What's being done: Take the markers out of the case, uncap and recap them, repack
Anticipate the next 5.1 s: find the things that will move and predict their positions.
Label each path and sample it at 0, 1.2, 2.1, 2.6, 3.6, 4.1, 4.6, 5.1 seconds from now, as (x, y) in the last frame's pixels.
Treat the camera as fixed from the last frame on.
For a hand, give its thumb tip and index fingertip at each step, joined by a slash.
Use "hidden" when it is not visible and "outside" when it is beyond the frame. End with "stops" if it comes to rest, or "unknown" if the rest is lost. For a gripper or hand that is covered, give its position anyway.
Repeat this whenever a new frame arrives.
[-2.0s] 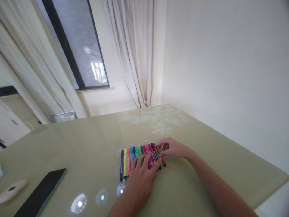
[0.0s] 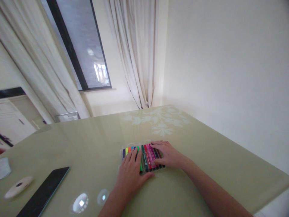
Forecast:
clear plastic marker case: (142, 159) (139, 156) (144, 148) (150, 149) (140, 150) (136, 150) stops
navy and yellow marker pair: (125, 155) (125, 155) (125, 155) (125, 155) (125, 155) (118, 149) hidden hidden
orange and light blue marker pair: (131, 150) (131, 150) (131, 150) (131, 150) (131, 150) (125, 150) hidden hidden
blue and bright green marker pair: (140, 159) (140, 159) (140, 159) (140, 159) (140, 159) (128, 155) hidden hidden
left hand: (151, 173)/(141, 150) (144, 162)/(140, 156) (130, 152)/(130, 146) (130, 154)/(133, 148) (125, 147)/(129, 145) (121, 147)/(122, 142) (135, 161)/(136, 145) (136, 161)/(135, 150)
right hand: (151, 165)/(148, 146) (141, 170)/(139, 149) (139, 162)/(139, 147) (135, 169)/(135, 151) (134, 157)/(128, 147) (154, 135)/(150, 138) (142, 153)/(138, 142) (140, 161)/(133, 149)

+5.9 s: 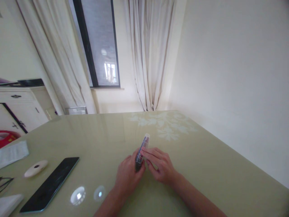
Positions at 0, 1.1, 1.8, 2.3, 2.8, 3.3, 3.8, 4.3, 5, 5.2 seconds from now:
clear plastic marker case: (142, 153) (144, 154) (144, 154) (155, 156) (167, 142) (190, 137) (190, 137) (190, 137) (181, 136) (165, 137)
left hand: (142, 161)/(142, 150) (142, 163)/(144, 150) (143, 163)/(144, 150) (147, 165)/(150, 155) (133, 154)/(137, 149) (134, 154)/(137, 150) (141, 170)/(146, 165) (140, 168)/(148, 157) (138, 159)/(142, 156) (137, 159)/(142, 152)
right hand: (148, 162)/(140, 151) (154, 149)/(148, 140) (155, 149)/(148, 141) (162, 139)/(158, 139) (160, 147)/(158, 139) (182, 139)/(177, 131) (138, 166)/(129, 159) (140, 166)/(132, 147) (178, 141)/(181, 136) (164, 143)/(163, 138)

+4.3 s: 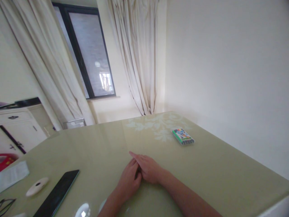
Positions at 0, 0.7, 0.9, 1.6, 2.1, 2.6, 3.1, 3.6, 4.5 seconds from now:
clear plastic marker case: (183, 136) (176, 136) (161, 139) (134, 154) (137, 154) (139, 161) (137, 156) (141, 165) (160, 174)
navy and yellow marker pair: hidden hidden hidden hidden hidden hidden hidden (129, 152) (143, 165)
orange and light blue marker pair: hidden hidden hidden hidden hidden hidden hidden (132, 157) (146, 172)
blue and bright green marker pair: hidden hidden hidden hidden hidden hidden hidden (134, 161) (151, 171)
left hand: (139, 173)/(146, 160) (136, 165)/(140, 160) (136, 165)/(140, 157) (138, 164)/(134, 151) (135, 160)/(138, 153) (142, 169)/(142, 157) (134, 157)/(138, 154) (122, 153)/(127, 151) (159, 203)/(155, 173)
right hand: (139, 171)/(130, 153) (174, 141)/(176, 136) (161, 145)/(160, 140) (144, 157)/(139, 152) (138, 163)/(134, 153) (139, 159)/(137, 160) (147, 151)/(144, 147) (155, 139)/(153, 141) (146, 157)/(143, 161)

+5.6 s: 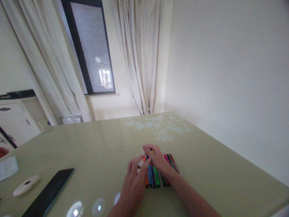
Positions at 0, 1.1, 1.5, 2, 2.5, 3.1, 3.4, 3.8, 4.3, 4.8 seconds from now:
navy and yellow marker pair: (147, 157) (109, 166) (111, 162) stops
orange and light blue marker pair: (149, 175) (149, 175) (149, 175) (150, 172) (152, 167) (123, 155) (119, 157) (116, 157) (112, 163) (112, 163)
blue and bright green marker pair: (155, 175) (155, 175) (155, 175) (155, 175) (155, 175) (155, 175) (155, 175) (155, 175) (155, 169) (148, 163)
left hand: (143, 170)/(151, 160) (129, 161)/(130, 158) (151, 195)/(145, 167) (151, 194)/(145, 168) (148, 188)/(144, 164) (119, 161)/(122, 152) (114, 163)/(118, 155) (113, 162)/(119, 152) (149, 183)/(146, 170) (146, 175)/(143, 156)
right hand: (143, 145)/(146, 154) (140, 153)/(143, 157) (144, 150)/(145, 155) (142, 149)/(146, 154) (146, 143)/(154, 152) (153, 139)/(150, 145) (149, 147)/(150, 154) (147, 149)/(150, 154) (147, 147)/(151, 153) (150, 142)/(153, 152)

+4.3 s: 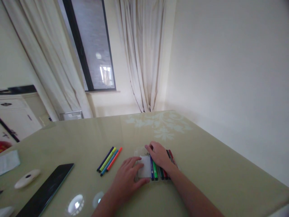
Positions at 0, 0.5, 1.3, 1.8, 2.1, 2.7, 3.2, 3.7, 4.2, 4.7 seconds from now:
blue and bright green marker pair: (154, 167) (146, 160) (113, 157) (111, 160) stops
dark green and red marker pair: (163, 172) (163, 172) (163, 172) (162, 168) (163, 167) (137, 159) (117, 157) (115, 165) stops
pink and magenta marker pair: (168, 172) (168, 172) (168, 172) (168, 172) (168, 172) (168, 172) (167, 165) (165, 166) (166, 161) (136, 155)
left hand: (147, 180)/(145, 167) (145, 172)/(142, 154) (112, 157)/(114, 150) (149, 184)/(148, 163) (148, 182)/(147, 162) (136, 161)/(137, 152) (117, 157)/(117, 152) (146, 181)/(147, 166) (147, 179)/(147, 164) (133, 160)/(135, 153)
right hand: (147, 144)/(150, 150) (149, 139)/(152, 149) (153, 144)/(155, 151) (151, 143)/(156, 150) (150, 143)/(158, 151) (139, 147)/(138, 155) (158, 141)/(161, 150) (157, 144)/(163, 152) (155, 141)/(164, 150) (142, 145)/(142, 150)

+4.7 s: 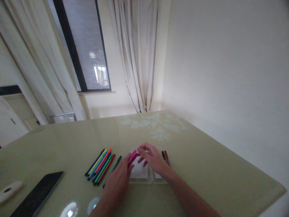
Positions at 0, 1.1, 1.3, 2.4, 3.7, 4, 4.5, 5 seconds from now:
clear plastic marker case: (151, 166) (151, 166) (151, 166) (159, 156) (161, 154) stops
navy and yellow marker pair: (96, 163) (96, 163) (96, 163) (96, 163) (98, 156) (99, 155) (100, 155) (98, 157)
orange and light blue marker pair: (100, 165) (100, 165) (100, 165) (100, 165) (102, 159) (103, 157) (105, 154) (103, 158)
blue and bright green marker pair: (103, 169) (103, 169) (103, 169) hidden (108, 159) (109, 157) (109, 156) (113, 155)
dark green and red marker pair: (109, 169) (109, 169) (109, 169) (120, 165) (117, 170) (117, 170) (117, 170) (122, 162)
pink and magenta marker pair: (132, 159) (108, 170) (108, 170) (119, 160) (115, 165) (115, 165) (115, 165) (120, 158)
black and brown marker pair: (166, 159) (168, 162) (153, 163) (117, 154) (112, 161) (113, 158) (113, 159) (117, 153)
left hand: (129, 164)/(131, 156) (144, 180)/(144, 166) (142, 174)/(141, 159) (122, 164)/(119, 154) (101, 154)/(91, 155) (102, 152)/(94, 152) (100, 151)/(93, 150) (120, 167)/(118, 154)
right hand: (139, 148)/(139, 152) (155, 140)/(164, 148) (150, 139)/(155, 150) (158, 151)/(150, 145) (158, 150)/(152, 146) stops

